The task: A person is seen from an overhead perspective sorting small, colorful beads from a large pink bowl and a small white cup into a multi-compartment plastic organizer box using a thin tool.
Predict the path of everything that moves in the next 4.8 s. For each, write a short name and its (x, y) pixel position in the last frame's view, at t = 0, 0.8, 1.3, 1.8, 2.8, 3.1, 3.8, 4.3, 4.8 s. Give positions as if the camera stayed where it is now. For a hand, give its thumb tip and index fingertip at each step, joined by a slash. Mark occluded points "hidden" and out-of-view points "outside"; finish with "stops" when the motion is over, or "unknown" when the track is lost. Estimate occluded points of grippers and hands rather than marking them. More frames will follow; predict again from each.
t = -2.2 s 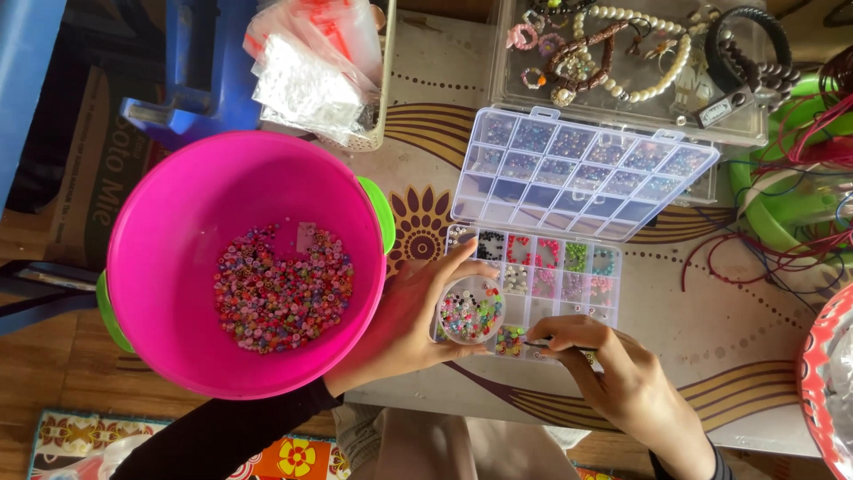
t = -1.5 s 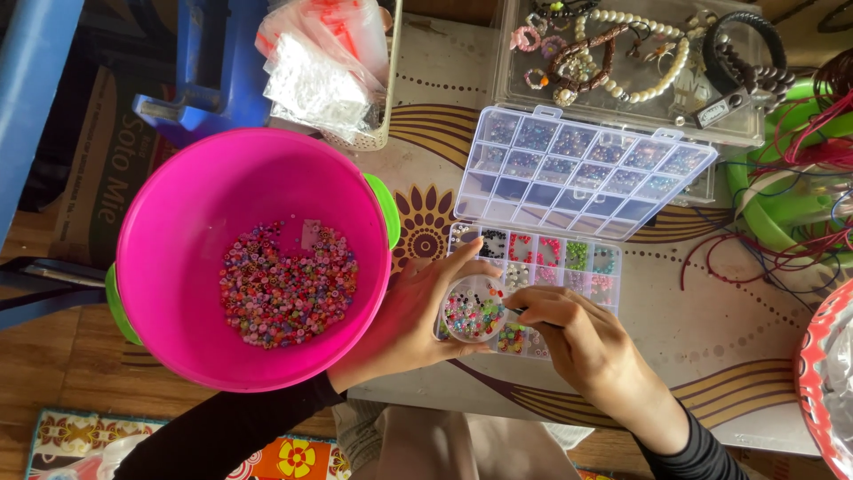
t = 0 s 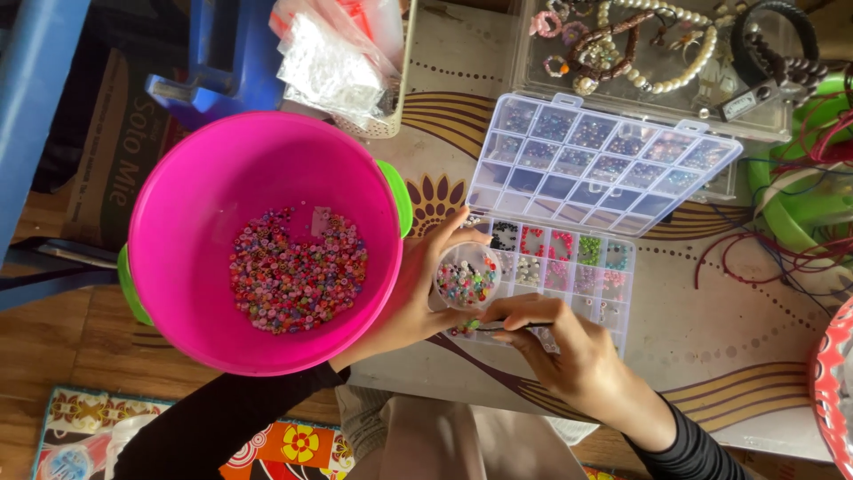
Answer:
small round white cup of beads: (468, 277) (461, 276) (462, 280) (463, 277) (464, 280) (461, 278) (453, 267) stops
black tweezers: (514, 327) (508, 315) (516, 290) (504, 298) (504, 300) (497, 316) (500, 329) (516, 299) (514, 310)
left hand: (487, 318)/(461, 210) (481, 313)/(452, 211) (483, 317)/(458, 215) (483, 315)/(455, 213) (483, 333)/(457, 215) (479, 321)/(455, 212) (478, 326)/(447, 206) (480, 318)/(442, 206) (476, 310)/(439, 204)
right hand: (505, 340)/(510, 312) (505, 324)/(512, 308) (509, 295)/(519, 280) (502, 309)/(511, 292) (495, 311)/(505, 292) (492, 333)/(501, 306) (490, 343)/(493, 318) (512, 308)/(517, 295) (508, 327)/(517, 302)

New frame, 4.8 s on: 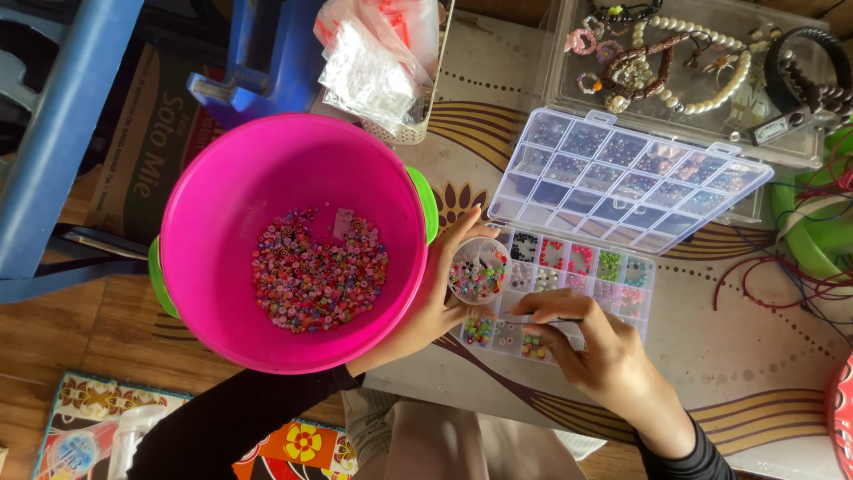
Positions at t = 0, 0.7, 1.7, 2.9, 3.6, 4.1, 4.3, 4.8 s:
small round white cup of beads: (478, 271) (477, 269) (480, 276) (485, 277) (484, 277) (487, 279) (492, 284) (550, 347)
black tweezers: (538, 319) (526, 312) (512, 310) (533, 293) (517, 301) (522, 302) (558, 321) (602, 373)
left hand: (499, 317)/(472, 209) (499, 312)/(468, 219) (499, 315)/(471, 212) (496, 308)/(475, 214) (501, 306)/(475, 214) (500, 311)/(480, 217) (507, 313)/(491, 222) (550, 383)/(561, 295)
right hand: (531, 335)/(543, 310) (532, 325)/(535, 311) (504, 325)/(507, 305) (528, 301)/(536, 289) (508, 310)/(520, 293) (511, 311)/(520, 296) (536, 315)/(545, 315) (591, 383)/(609, 370)

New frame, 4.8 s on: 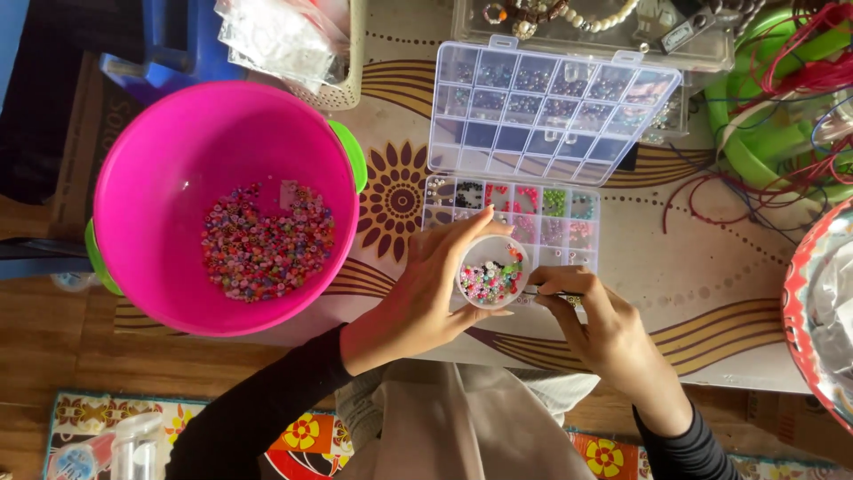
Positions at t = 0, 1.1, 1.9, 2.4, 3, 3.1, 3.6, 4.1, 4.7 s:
small round white cup of beads: (492, 272) (430, 341) (441, 304) (461, 256) (467, 238) (467, 234) (467, 234) (467, 225) (469, 223)
black tweezers: (550, 293) hidden hidden hidden (535, 247) (533, 238) (526, 226) (556, 212) (559, 221)
left hand: (502, 311)/(488, 214) (464, 376)/(407, 281) (472, 342)/(418, 236) (476, 305)/(457, 192) (482, 274)/(463, 175) (481, 271)/(470, 183) (483, 273)/(471, 182) (484, 268)/(460, 170) (483, 266)/(471, 172)
right hand: (543, 306)/(554, 288) (443, 406)/(451, 389) unknown

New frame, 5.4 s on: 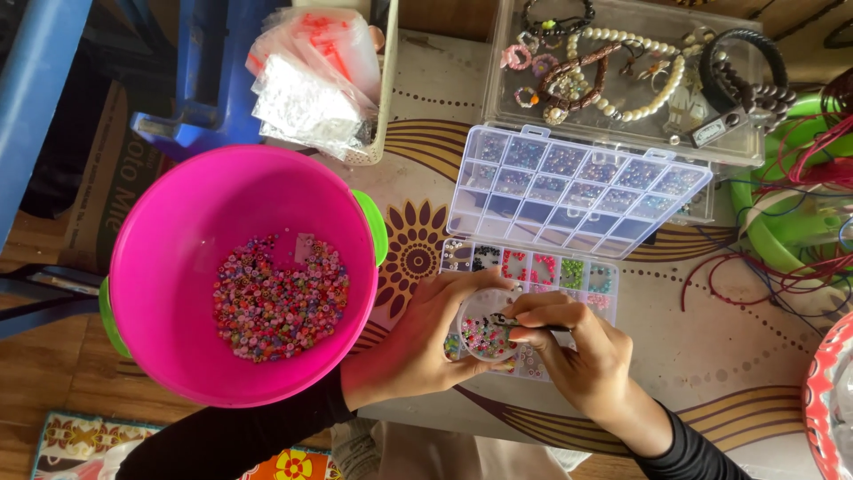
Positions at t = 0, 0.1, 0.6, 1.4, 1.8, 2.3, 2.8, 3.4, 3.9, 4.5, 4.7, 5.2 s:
small round white cup of beads: (492, 324) (482, 314) (475, 314) (487, 320) (510, 328) (533, 327) (531, 327) (489, 295) (481, 303) (464, 368) (450, 391) (395, 407)
black tweezers: (536, 325) (543, 333) (534, 332) (526, 337) (633, 320) (632, 339) (616, 338) (647, 332) (639, 326) (637, 312) (644, 308) (532, 309)
left hand: (502, 364)/(501, 282) (497, 351)/(482, 266) (490, 353)/(471, 264) (494, 358)/(488, 271) (519, 371)/(509, 270) (544, 376)/(542, 274) (543, 371)/(539, 276) (507, 338)/(479, 237) (510, 355)/(481, 253) (477, 410)/(465, 308) (462, 446)/(450, 333) (412, 452)/(387, 345)
right hand: (513, 334)/(533, 320) (515, 344)/(536, 328) (514, 337)/(532, 325) (501, 343)/(518, 330) (615, 324)/(643, 318) (615, 343)/(633, 336) (595, 341)/(610, 332) (626, 333)/(648, 329) (620, 327)/(640, 319) (621, 312)/(644, 303) (626, 304)/(655, 296) (520, 317)/(536, 297)

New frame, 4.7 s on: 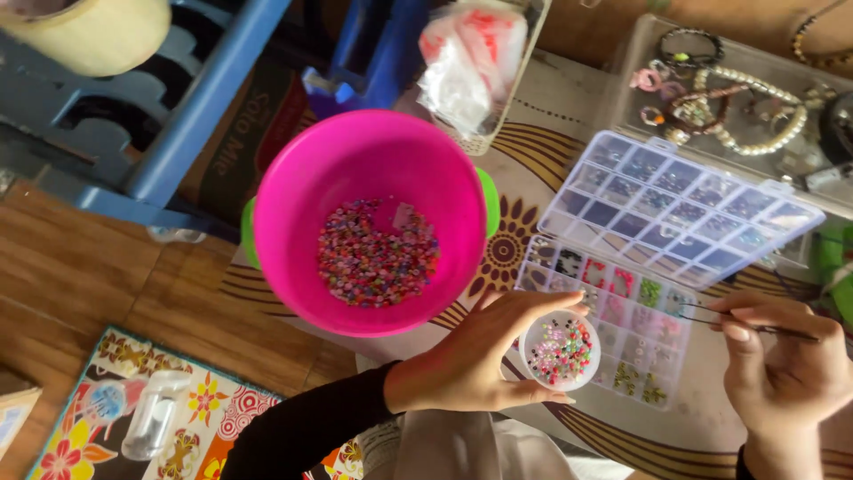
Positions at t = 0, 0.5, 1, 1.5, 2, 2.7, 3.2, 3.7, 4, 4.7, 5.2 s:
small round white cup of beads: (560, 349) (515, 347) (563, 320) (611, 297) (626, 298) (624, 309) (623, 310) (620, 304) (618, 305) (603, 281) (619, 322)
black tweezers: (746, 325) (635, 303) (648, 336) (698, 324) (735, 298) (752, 316) (699, 335) (687, 331) (688, 333) (684, 349) (683, 324)
left hand: (559, 404)/(574, 296) (517, 394)/(525, 288) (568, 366)/(574, 271) (612, 343)/(623, 247) (618, 349)/(644, 252) (618, 360)/(647, 267) (619, 357)/(646, 266) (620, 349)/(640, 264) (619, 351)/(640, 264) (610, 330)/(613, 237) (615, 360)/(648, 284)
right hand: (727, 320)/(761, 316) (620, 309)/(643, 291) (627, 348)/(634, 324) (665, 320)/(699, 314) (703, 300)/(738, 294) (730, 320)/(757, 313) (680, 342)/(698, 332) (664, 336)/(684, 326) (664, 336)/(687, 326) (656, 350)/(678, 350) (650, 322)/(681, 317)

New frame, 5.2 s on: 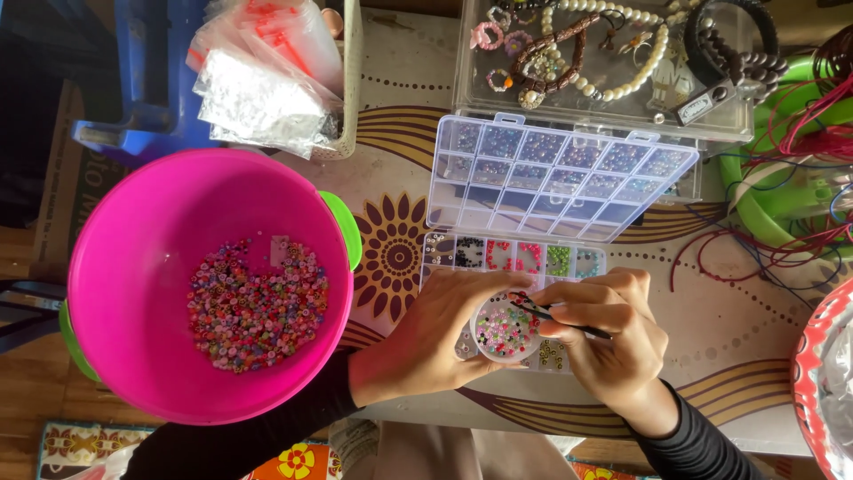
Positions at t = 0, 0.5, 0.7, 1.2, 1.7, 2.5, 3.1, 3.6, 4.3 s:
small round white cup of beads: (507, 327) (514, 327) (514, 323) (520, 336) (503, 292) (463, 312) (465, 307) (484, 318) (489, 314)
black tweezers: (562, 319) (592, 335) (608, 347) (569, 333) (581, 370) (509, 311) (516, 307) (634, 331) (619, 337)
left hand: (516, 363)/(521, 283) (521, 366)/(530, 286) (523, 368)/(528, 279) (526, 376)/(540, 296) (514, 331)/(511, 247) (469, 352)/(466, 265) (474, 348)/(468, 257) (490, 356)/(493, 269) (494, 351)/(497, 268)
right hand: (532, 323)/(559, 313) (566, 333)/(592, 332) (583, 340)/(610, 341) (539, 333)/(566, 330) (557, 365)/(578, 365) (485, 315)/(497, 304) (491, 312)/(504, 301) (613, 323)/(631, 327) (598, 328)/(616, 333)

